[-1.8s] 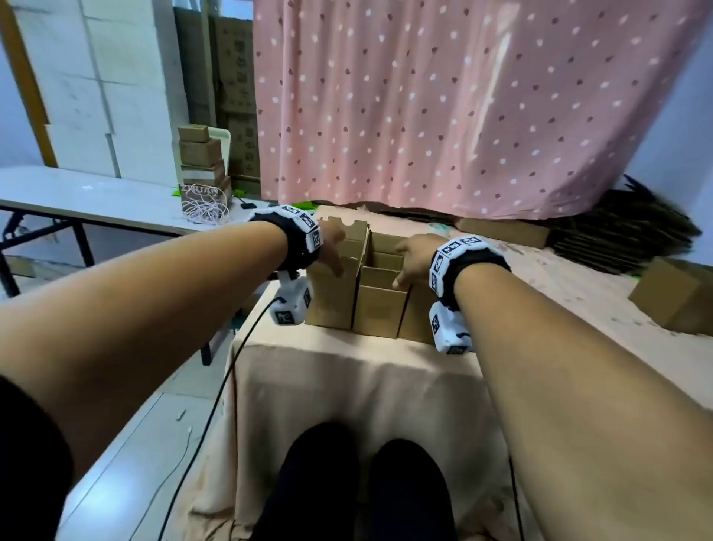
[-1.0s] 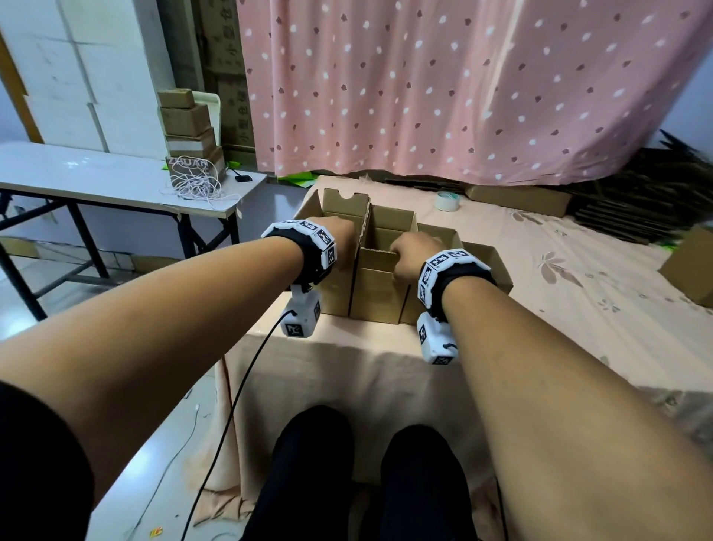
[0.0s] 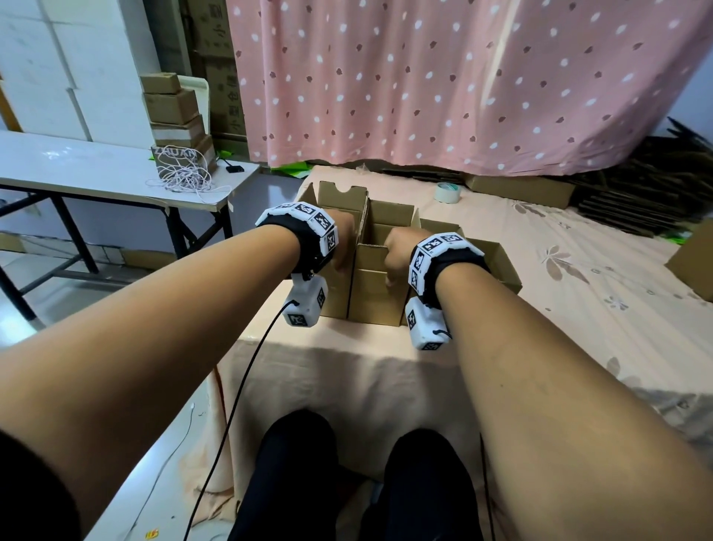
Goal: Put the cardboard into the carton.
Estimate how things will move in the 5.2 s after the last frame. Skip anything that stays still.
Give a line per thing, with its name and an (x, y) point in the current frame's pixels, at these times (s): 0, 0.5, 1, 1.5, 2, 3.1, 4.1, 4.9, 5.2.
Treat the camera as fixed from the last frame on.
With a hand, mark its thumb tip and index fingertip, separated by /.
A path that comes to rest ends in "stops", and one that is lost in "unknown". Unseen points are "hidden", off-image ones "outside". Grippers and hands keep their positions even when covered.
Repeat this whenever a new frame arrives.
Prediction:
large brown carton with notched flap: (336, 277) (337, 277) (338, 274) (337, 274) (334, 274) (329, 262) (343, 246) stops
medium cardboard box with taped flap: (381, 265) (379, 264) (379, 263) (384, 262) (383, 260) (391, 193) (383, 129) (338, 146) (344, 136)
left hand: (334, 262)/(338, 257) (340, 271)/(339, 261) (339, 271)/(337, 261) (341, 271)/(339, 261) (338, 270)/(337, 262) (336, 272)/(335, 267) (299, 216)/(324, 218) (346, 190)/(294, 152) (339, 172)/(293, 151)
right hand: (391, 267)/(397, 266) (392, 269)/(400, 261) (395, 267)/(399, 267) (393, 281)/(403, 271) (391, 272)/(402, 260) (407, 207)/(416, 198) (400, 140)/(401, 142) (358, 96)/(376, 57) (411, 134)/(431, 124)

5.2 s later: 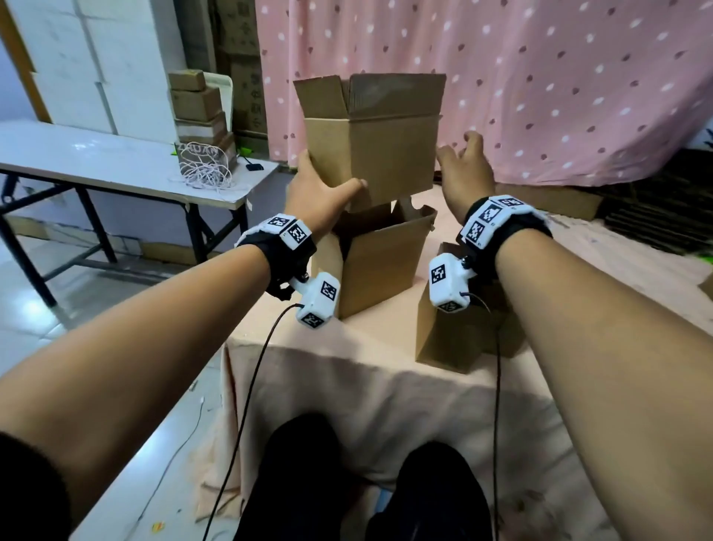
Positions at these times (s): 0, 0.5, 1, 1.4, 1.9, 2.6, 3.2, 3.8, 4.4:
medium cardboard box with taped flap: (373, 143) (379, 157) (365, 160) (369, 160) (379, 171) (386, 168) (390, 177) (389, 190) (368, 197)
left hand: (367, 180)/(320, 156) (360, 192)/(321, 157) (340, 198)/(304, 159) (335, 193)/(305, 155) (329, 194)/(332, 165) (350, 200)/(328, 142) (365, 139)/(331, 148) (355, 150)/(332, 170) (326, 154)/(337, 172)
right hand: (443, 143)/(464, 133) (420, 154)/(430, 157) (403, 191)/(423, 156) (405, 202)/(420, 165) (412, 200)/(428, 193) (431, 178)/(442, 174) (432, 167)/(441, 170) (443, 149)/(452, 178) (425, 147)/(408, 194)

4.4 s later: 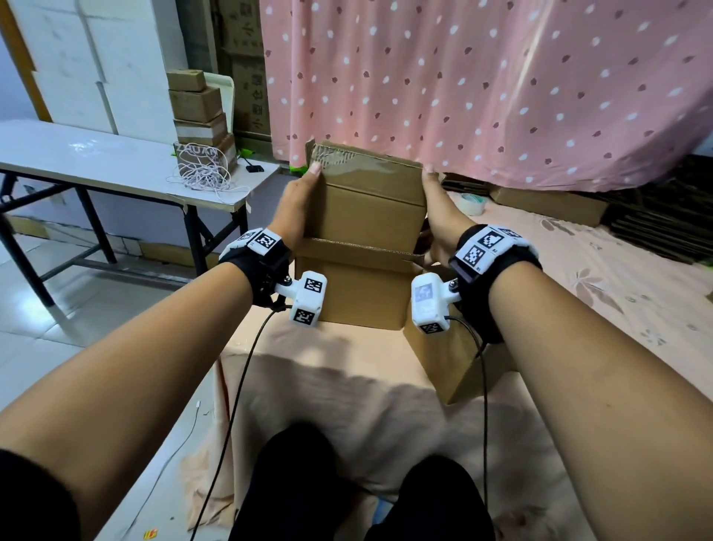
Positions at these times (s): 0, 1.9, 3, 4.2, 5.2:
medium cardboard box with taped flap: (367, 203) (358, 208) (353, 204) (347, 223) (346, 230)
small open cardboard box: (455, 357) (460, 326) (468, 276) stops
left hand: (324, 159)/(335, 177) (302, 168)/(312, 180) (303, 158)/(322, 170) (302, 185)/(323, 192) (299, 183)/(322, 193)
right hand: (426, 152)/(409, 200) (448, 245)/(447, 244) (404, 152)/(396, 181) (401, 195)/(391, 201) (402, 201)/(392, 211)

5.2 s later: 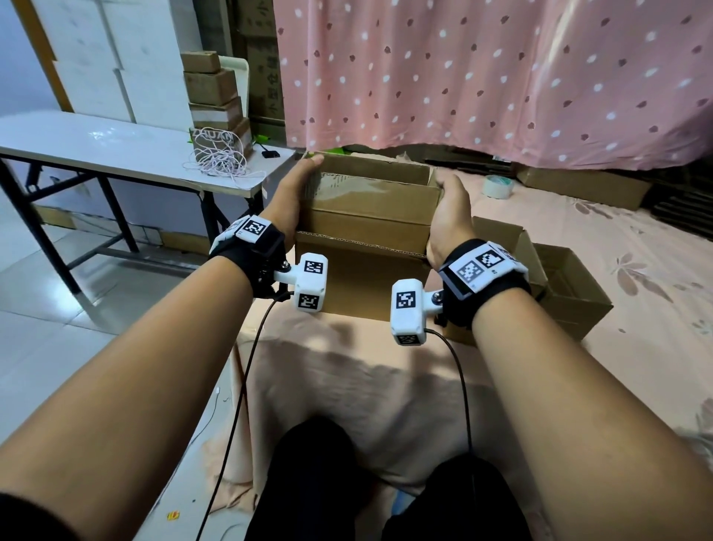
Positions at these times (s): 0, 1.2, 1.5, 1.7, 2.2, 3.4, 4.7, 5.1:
medium cardboard box with taped flap: (368, 209) (369, 211) (367, 214) (368, 217) (366, 224) stops
left hand: (318, 156)/(342, 168) (313, 168)/(332, 170) (312, 182)/(310, 165) (311, 188)/(307, 166) (308, 203)/(300, 168) (310, 213)/(314, 175) (307, 208)/(328, 184) (325, 210)/(332, 191)
right hand: (431, 174)/(418, 187) (438, 187)/(420, 184) (430, 194)/(433, 175) (432, 200)/(437, 175) (422, 212)/(434, 179) (426, 226)/(431, 185) (399, 224)/(394, 208) (397, 229)/(391, 202)

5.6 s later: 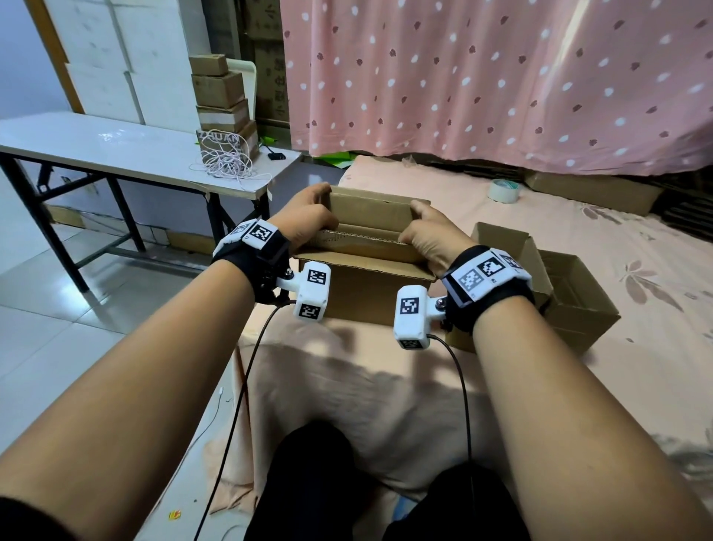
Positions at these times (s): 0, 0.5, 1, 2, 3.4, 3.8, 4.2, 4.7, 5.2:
medium cardboard box with taped flap: (368, 234) (367, 233) (383, 214) (372, 208) stops
small open cardboard box: (511, 262) (511, 262) (511, 262) (499, 292) (530, 211) (514, 154) (478, 123) (487, 111) (432, 117)
left hand: (332, 221)/(335, 189) (330, 224)/(332, 192) (363, 202)/(350, 165) (490, 253)/(496, 248) (491, 167)/(506, 168) (469, 122)/(476, 119) (430, 99)/(442, 90) outside/(409, 39) (418, 119)/(371, 101)
right hand: (396, 244)/(385, 218) (400, 243)/(388, 217) (417, 206)/(426, 193) (545, 270)/(552, 287) (602, 208)/(595, 226) (585, 140)/(632, 102) (457, 190)/(578, 100) (467, 168)/(585, 89) (465, 171)/(494, 93)

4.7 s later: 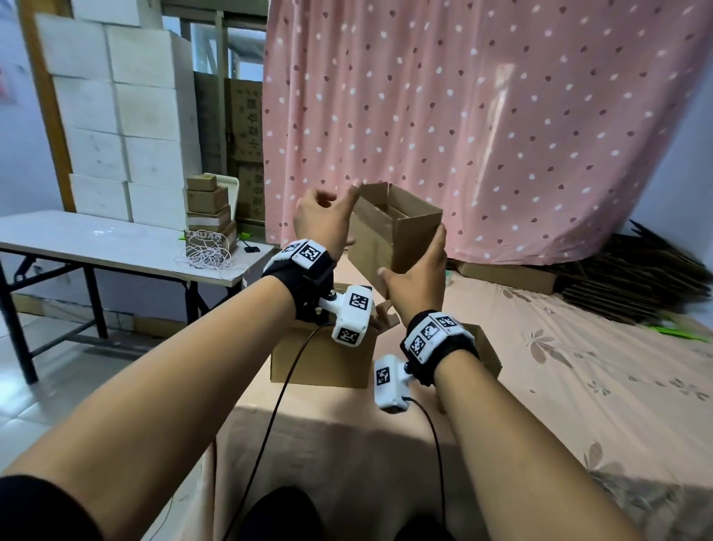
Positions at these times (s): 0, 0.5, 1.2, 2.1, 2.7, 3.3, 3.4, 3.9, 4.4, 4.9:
small open cardboard box: (392, 236) (362, 238) (341, 254) (337, 259) (336, 268) (332, 275) stops
left hand: (358, 181)/(342, 201) (349, 243)/(324, 227) (315, 255)/(308, 257) (309, 255)/(300, 265) (311, 250)/(286, 265) (301, 254)/(304, 275) (300, 257)/(304, 278) (300, 266)/(306, 281) (297, 273)/(302, 270) (309, 260)/(303, 254)
right hand: (383, 269)/(444, 227) (382, 271)/(396, 226) (366, 250)/(375, 250) (365, 261)/(357, 273) (367, 274)/(365, 270) (363, 278)/(358, 270) (362, 279)/(356, 271) (361, 288)/(355, 279) (362, 283)/(373, 265) (361, 264)/(372, 255)

